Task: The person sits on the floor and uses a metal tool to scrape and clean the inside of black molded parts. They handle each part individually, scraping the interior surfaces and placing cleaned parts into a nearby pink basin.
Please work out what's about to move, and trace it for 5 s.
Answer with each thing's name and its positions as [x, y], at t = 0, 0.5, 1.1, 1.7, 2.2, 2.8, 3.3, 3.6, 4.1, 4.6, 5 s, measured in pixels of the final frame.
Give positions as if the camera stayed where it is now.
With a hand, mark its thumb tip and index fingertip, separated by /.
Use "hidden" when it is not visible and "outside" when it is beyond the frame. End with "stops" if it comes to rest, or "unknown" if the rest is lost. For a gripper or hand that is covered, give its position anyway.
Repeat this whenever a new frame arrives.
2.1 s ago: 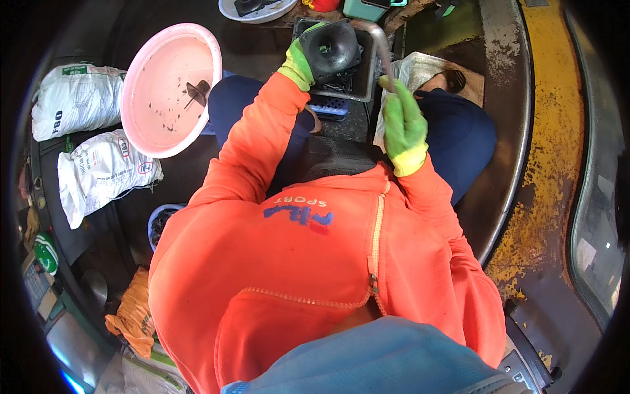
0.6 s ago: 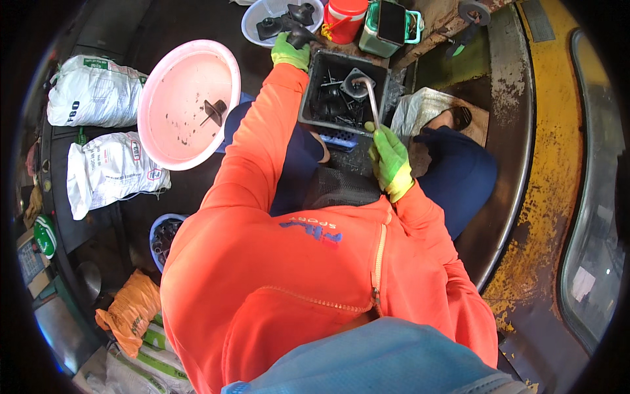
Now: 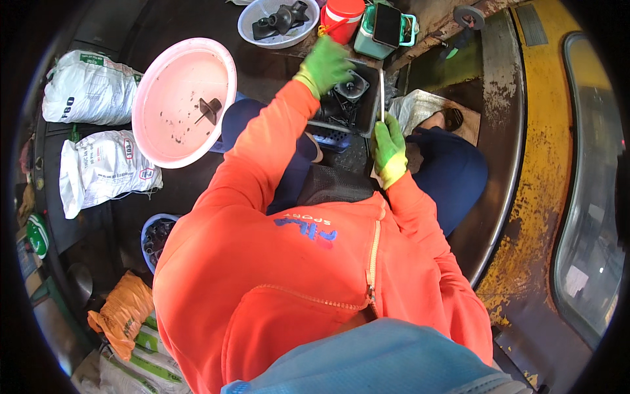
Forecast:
bent metal rod tool: [382, 98] [338, 108] [322, 118] [303, 106] [286, 98] [332, 93] [488, 71] [349, 49] [279, 66] [241, 80] [316, 112]
black molded horn part: hidden hidden hidden hidden hidden [599, 262] [603, 147] [415, 32] [197, 127] stops
left hand: [324, 48]/[333, 49] [329, 74]/[349, 79] [318, 76]/[329, 81] [306, 84]/[310, 84] [280, 64]/[286, 68] [349, 53]/[355, 59] [514, 77]/[516, 93] [384, 50]/[390, 32] [193, 123]/[196, 124] [212, 45]/[221, 34] [315, 87]/[322, 87]
right hand: [378, 123]/[376, 115] [532, 311]/[549, 304] [535, 341]/[539, 339] [602, 129]/[589, 127] [611, 242]/[609, 243] [596, 256]/[595, 262] [599, 192]/[609, 181] [539, 91]/[538, 67] unknown

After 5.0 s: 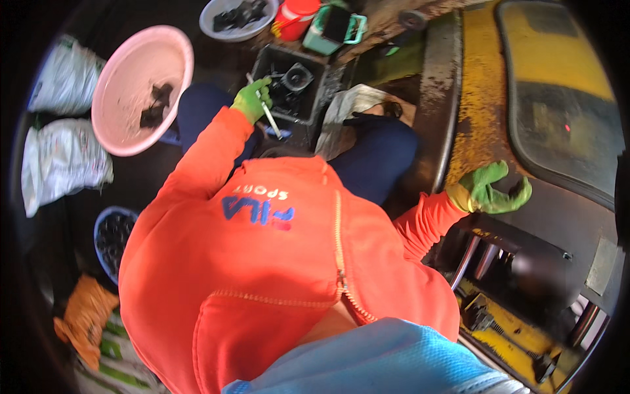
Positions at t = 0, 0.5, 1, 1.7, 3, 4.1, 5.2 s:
bent metal rod tool: [263, 104] [253, 109] [245, 108] [248, 113] [245, 112] [310, 72] [323, 72]
yellow sliding machine door with window: [563, 103] [576, 171] [530, 167] stops
left hand: [263, 82]/[270, 81] [246, 74]/[258, 82] [244, 79]/[247, 92] [251, 87]/[249, 95] [249, 88]/[248, 95] [302, 58]/[323, 50] [297, 88]/[304, 82]
right hand: [508, 170]/[524, 181] [536, 249]/[541, 256] [515, 287]/[527, 286] [514, 291]/[527, 294] [515, 286]/[524, 302] [356, 101]/[359, 89] [316, 74]/[306, 85]

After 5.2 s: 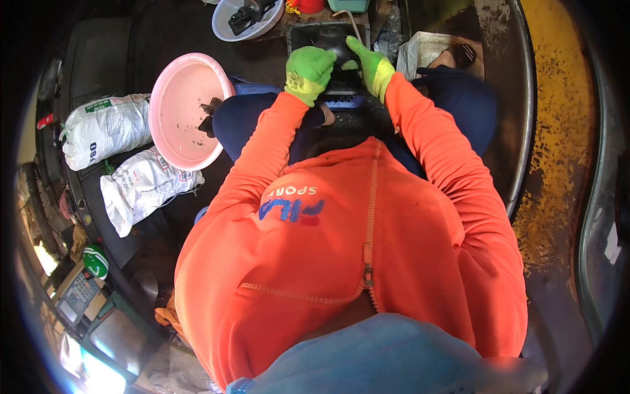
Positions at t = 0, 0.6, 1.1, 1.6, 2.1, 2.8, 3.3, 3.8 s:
bent metal rod tool: [357, 35] [353, 31] [383, 26] [356, 66] [369, 47] [338, 78] [346, 67] [356, 51]
black molded horn part: [333, 54] [319, 57] [325, 52] [331, 55] [323, 47] [320, 53] stops
left hand: [331, 65]/[335, 56] [336, 61]/[318, 39] [336, 57]/[318, 41] [344, 62]/[328, 46] [322, 45]/[322, 34] [336, 54]/[330, 38] [302, 44]/[312, 32] [312, 49]/[319, 38]
right hand: [348, 41]/[347, 55] [370, 61]/[366, 64] [368, 90]/[364, 88] [368, 89]/[374, 92] [374, 82]/[369, 77] [356, 104]/[361, 103] [367, 96]/[363, 102] [366, 98]/[363, 96]

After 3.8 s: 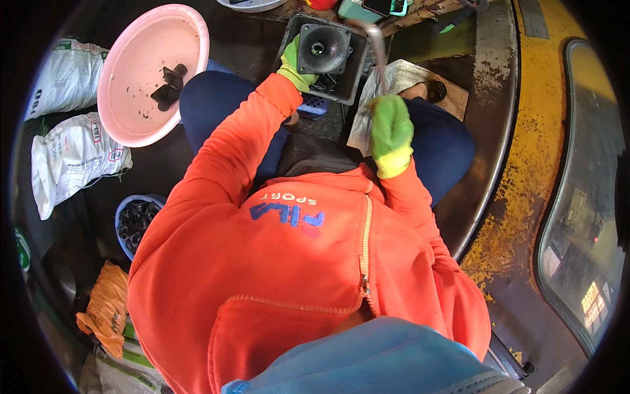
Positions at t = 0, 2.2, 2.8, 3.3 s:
bent metal rod tool: [380, 61] [360, 71] [349, 72] [383, 69]
left hand: [320, 42]/[330, 35] [346, 60]/[343, 37] [310, 35]/[327, 28] [310, 33]/[327, 27]
right hand: [371, 108]/[368, 105] [368, 103]/[365, 101] [360, 106]/[355, 104] [376, 110]/[369, 102]

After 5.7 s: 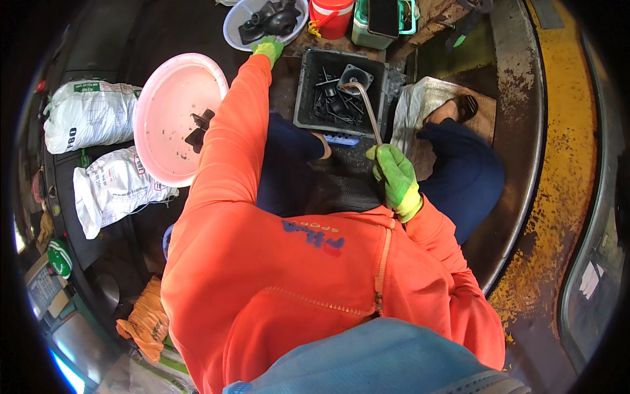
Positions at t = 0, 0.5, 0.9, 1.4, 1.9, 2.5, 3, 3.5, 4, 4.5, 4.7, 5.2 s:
bent metal rod tool: [371, 114] [400, 115] [404, 113] [402, 91] [366, 105] [376, 97] [388, 95] [417, 95] [360, 114] [368, 103] [388, 103] [358, 113]
black molded horn part: [355, 81] [355, 81] [354, 83] [366, 103] [343, 84] [347, 85] [338, 81] [341, 82] [348, 88] [342, 81] [337, 84] [338, 84]
left hand: [282, 42]/[278, 37] [337, 80]/[336, 73] [335, 74]/[329, 75] [358, 110]/[357, 80] [354, 93]/[344, 74] [359, 94]/[347, 78] [350, 78]/[356, 71] [351, 82]/[360, 72] [349, 78]/[356, 72] [359, 90]/[351, 72] [358, 91]/[350, 70] [353, 89]/[349, 73]
right hand: [383, 150]/[370, 156] [403, 141]/[386, 145] [394, 136]/[388, 144] [384, 113]/[382, 112] [379, 133]/[375, 133] [383, 127]/[384, 128] [393, 143]/[395, 125] [398, 147]/[403, 124] [377, 141]/[378, 125] [378, 138]/[376, 124] [390, 150]/[388, 131] [373, 147]/[374, 133]

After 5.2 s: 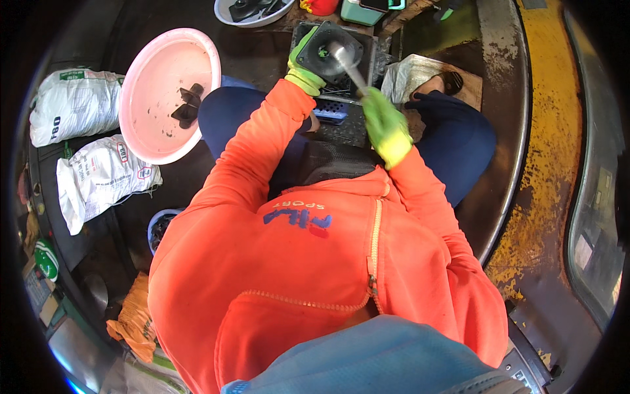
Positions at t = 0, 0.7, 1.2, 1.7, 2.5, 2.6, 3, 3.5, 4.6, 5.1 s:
bent metal rod tool: [352, 72] [357, 73] [349, 77] [358, 67] [362, 64] [383, 60] [379, 61] [341, 76] [386, 78] [389, 74]
black molded horn part: [329, 53] [348, 52] [335, 58] [331, 55] [328, 54] [324, 51] [316, 50] [329, 60] hidden hidden
left hand: [344, 56]/[341, 41] [326, 39]/[347, 39] [341, 53]/[342, 38] [336, 50]/[340, 39] [349, 56]/[348, 42] [346, 51]/[343, 38] [343, 47]/[336, 39] [347, 51]/[343, 40] [327, 71]/[334, 70] [334, 49]/[337, 50]
right hand: [369, 103]/[368, 91] [369, 100]/[369, 91] [366, 102]/[365, 89] [373, 102]/[373, 86] [380, 101]/[380, 85] [387, 108]/[388, 87] [378, 106]/[374, 88] [358, 105]/[354, 97] [387, 96]/[373, 90] [377, 86]/[373, 83]

